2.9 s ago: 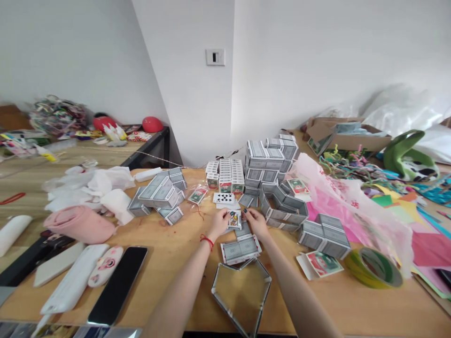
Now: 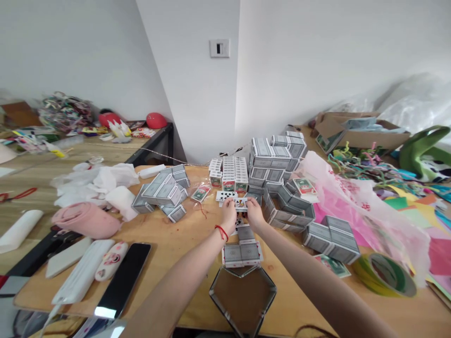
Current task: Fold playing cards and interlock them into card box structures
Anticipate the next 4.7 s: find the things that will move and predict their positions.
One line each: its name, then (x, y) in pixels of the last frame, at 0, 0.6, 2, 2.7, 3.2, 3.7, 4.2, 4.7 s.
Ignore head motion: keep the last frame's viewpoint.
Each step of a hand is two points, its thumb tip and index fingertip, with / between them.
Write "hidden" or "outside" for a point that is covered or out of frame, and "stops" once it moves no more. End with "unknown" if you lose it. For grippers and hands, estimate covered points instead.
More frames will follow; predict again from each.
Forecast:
left hand: (233, 204)/(235, 200) (235, 202)/(236, 200) (234, 204)/(236, 201) (235, 201)/(237, 201) (235, 201)/(236, 200) (250, 206)/(244, 193) (244, 203)/(243, 199) (243, 202)/(242, 201)

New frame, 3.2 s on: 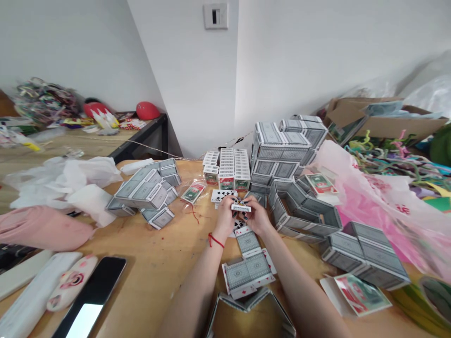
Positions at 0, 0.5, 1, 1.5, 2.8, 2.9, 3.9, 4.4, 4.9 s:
playing cards folded into a box piece: (241, 206) (250, 201) (247, 203) (246, 205) (235, 204) stops
left hand: (234, 203)/(236, 201) (253, 211)/(245, 193) (245, 206)/(244, 201) (244, 204)/(243, 204) (236, 198)/(233, 194) (235, 197)/(232, 195) (238, 203)/(239, 204) stops
right hand: (245, 206)/(248, 203) (252, 202)/(255, 199) (249, 203)/(251, 203) (249, 202)/(251, 205) (242, 208)/(241, 207) (240, 209)/(240, 208) (237, 208)/(235, 214) stops

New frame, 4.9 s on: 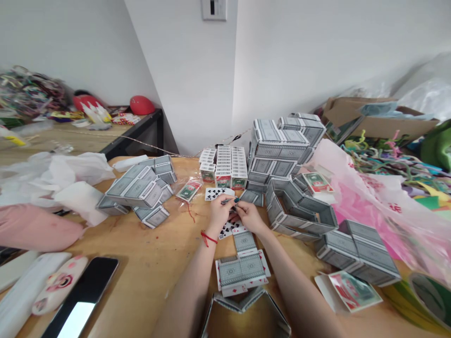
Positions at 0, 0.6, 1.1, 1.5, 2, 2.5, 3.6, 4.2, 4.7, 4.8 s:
left hand: (235, 201)/(236, 202) (233, 197)/(233, 196) (232, 198)/(234, 198) (231, 198)/(233, 199) (229, 196)/(231, 195) (236, 201)/(236, 199) (236, 201)/(236, 199) (231, 200)/(235, 196) (226, 204)/(234, 194) (228, 202)/(235, 195)
right hand: (233, 209)/(233, 212) (239, 199)/(240, 203) (238, 203)/(237, 204) (239, 207)/(235, 204) (236, 202)/(235, 202) (244, 205)/(237, 201) (246, 203)/(239, 201) (241, 201)/(238, 201) stops

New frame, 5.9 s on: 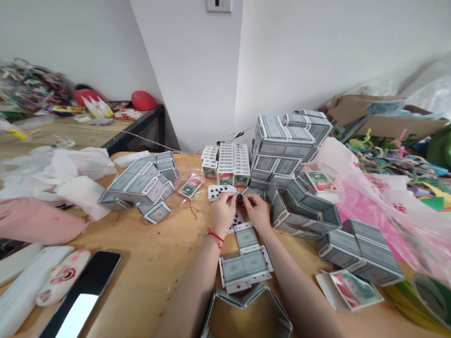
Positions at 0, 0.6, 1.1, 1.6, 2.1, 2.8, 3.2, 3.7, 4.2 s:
playing cards folded into a box piece: (240, 199) (241, 197) (241, 194) (237, 198) (237, 198) (239, 202) (239, 199) (242, 197) (246, 206)
left hand: (235, 197)/(236, 196) (229, 198)/(236, 192) (238, 199)/(239, 188) (230, 200)/(235, 190) (232, 196)/(235, 190) (234, 200)/(239, 192) (229, 196)/(230, 191) (237, 200)/(236, 198) (244, 212)/(249, 203)

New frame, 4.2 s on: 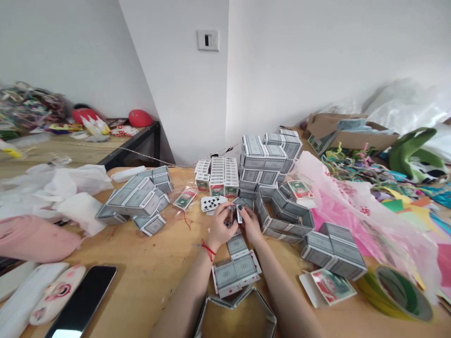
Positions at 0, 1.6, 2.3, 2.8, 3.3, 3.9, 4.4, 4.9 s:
left hand: (234, 221)/(238, 211) (228, 218)/(225, 220) (229, 224)/(225, 227) (231, 223)/(228, 225) (233, 225)/(232, 227) (233, 228)/(232, 228) (232, 227)/(231, 229) (234, 226)/(236, 216)

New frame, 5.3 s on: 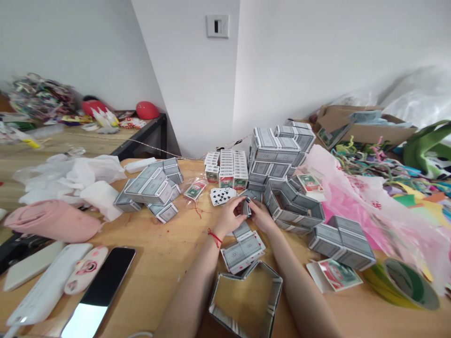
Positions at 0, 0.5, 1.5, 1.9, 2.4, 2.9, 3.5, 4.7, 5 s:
playing cards folded into a box piece: (246, 207) (245, 204) (244, 204) (243, 198) (245, 200) (243, 201) stops
left hand: (245, 216)/(247, 199) (244, 215)/(243, 198) (239, 205)/(240, 201) (239, 204)/(238, 196) (244, 213)/(241, 197) (242, 213)/(240, 194) (233, 211)/(242, 196) stops
right hand: (248, 201)/(242, 200) (245, 204)/(245, 195) (238, 213)/(246, 193) (244, 205)/(252, 191) (248, 202)/(250, 192) (248, 204)/(247, 193) (246, 205)/(244, 201) (245, 203)/(247, 211) (247, 204)/(244, 200)

